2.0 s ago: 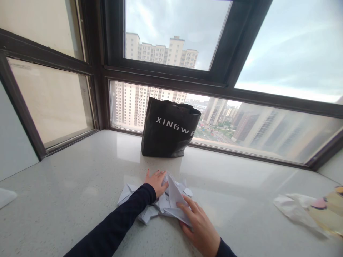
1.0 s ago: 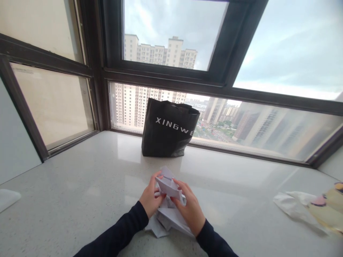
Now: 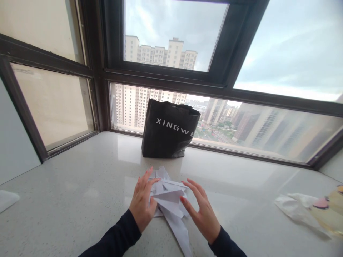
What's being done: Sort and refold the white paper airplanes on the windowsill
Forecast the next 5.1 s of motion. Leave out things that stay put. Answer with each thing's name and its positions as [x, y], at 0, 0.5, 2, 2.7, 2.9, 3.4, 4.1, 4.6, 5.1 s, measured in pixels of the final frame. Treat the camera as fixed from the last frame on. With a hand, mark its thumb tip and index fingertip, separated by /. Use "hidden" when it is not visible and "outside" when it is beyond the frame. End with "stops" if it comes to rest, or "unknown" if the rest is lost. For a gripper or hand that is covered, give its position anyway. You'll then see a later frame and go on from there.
left hand: [151, 200]/[161, 183] [172, 236]/[175, 210] stops
right hand: [182, 198]/[181, 184] [179, 205]/[174, 192] [179, 205]/[174, 191] unknown

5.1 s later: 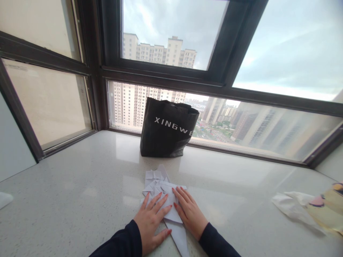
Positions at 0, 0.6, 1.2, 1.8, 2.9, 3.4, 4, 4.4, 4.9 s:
pile of white paper airplanes: [164, 201] [163, 199] [154, 192] [148, 195] [121, 198] [122, 196] [119, 193] stops
left hand: [169, 233]/[173, 209] outside/[195, 254] [177, 243]/[181, 220] [184, 240]/[186, 219] [123, 211]/[115, 189] [129, 218]/[127, 192] [129, 219]/[141, 196] unknown
right hand: [177, 205]/[172, 191] [182, 192]/[178, 186] [167, 176]/[164, 176] [177, 171]/[172, 172] [146, 178]/[148, 167] [146, 182]/[148, 171] [165, 199]/[163, 186] [171, 203]/[165, 191] [170, 207]/[162, 194]

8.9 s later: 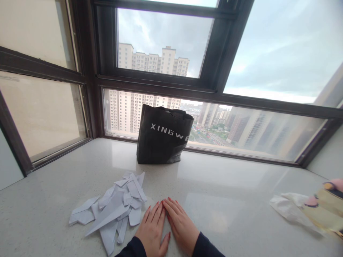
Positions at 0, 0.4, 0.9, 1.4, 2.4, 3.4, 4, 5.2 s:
pile of white paper airplanes: [113, 208] [113, 208] [113, 208] [113, 208] [113, 208] hidden [149, 216] [149, 221]
right hand: [170, 219]/[161, 205] [169, 219]/[161, 205] [170, 219]/[161, 205] [169, 219]/[161, 205] [170, 219]/[161, 205] [172, 218]/[163, 203] [168, 212]/[166, 196] [190, 185]/[188, 185]

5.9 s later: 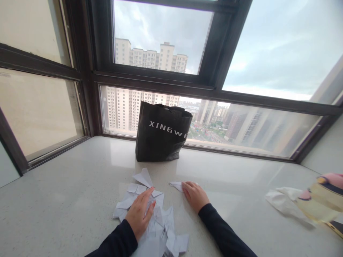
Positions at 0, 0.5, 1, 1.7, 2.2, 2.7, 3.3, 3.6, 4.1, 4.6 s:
long white paper airplane: hidden hidden hidden [134, 224] [134, 224] [134, 224] [134, 225] [131, 208] [175, 190] [184, 177]
small white paper airplane: [178, 243] [178, 243] [178, 243] [178, 244] [173, 210] [139, 189] hidden hidden hidden hidden
left hand: [152, 205]/[154, 191] [142, 191]/[150, 178] [149, 220]/[147, 214] outside/[177, 240] [168, 206]/[172, 211] [143, 195]/[144, 190] [128, 215]/[126, 206] [129, 187]/[127, 188] [166, 198]/[173, 184] [156, 220]/[164, 218]
right hand: [186, 188]/[181, 185] [183, 189]/[183, 175] [183, 187]/[181, 177] [181, 190]/[179, 182] [183, 187]/[180, 181] [183, 186]/[181, 185] [185, 184]/[182, 184] [182, 184]/[178, 185] [176, 188]/[179, 191] [186, 176]/[192, 169]

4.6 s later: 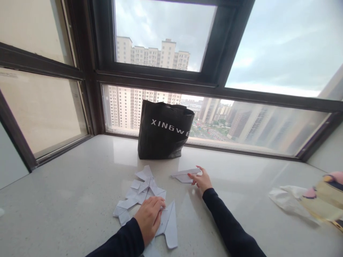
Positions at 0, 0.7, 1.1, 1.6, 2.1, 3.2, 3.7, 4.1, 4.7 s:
left hand: [159, 215]/[166, 214] [157, 213]/[166, 210] [157, 213]/[166, 212] [156, 214]/[165, 213] [156, 213]/[165, 213] [157, 212]/[166, 206] [150, 198]/[159, 195] [143, 192]/[148, 184] [143, 192]/[146, 183]
right hand: [189, 173]/[194, 167] [190, 174]/[193, 165] [184, 183]/[180, 170] [183, 181]/[182, 171] [184, 180]/[183, 172] [182, 181]/[180, 173] [184, 176]/[182, 169] [156, 210]/[165, 209] [149, 236]/[152, 221]

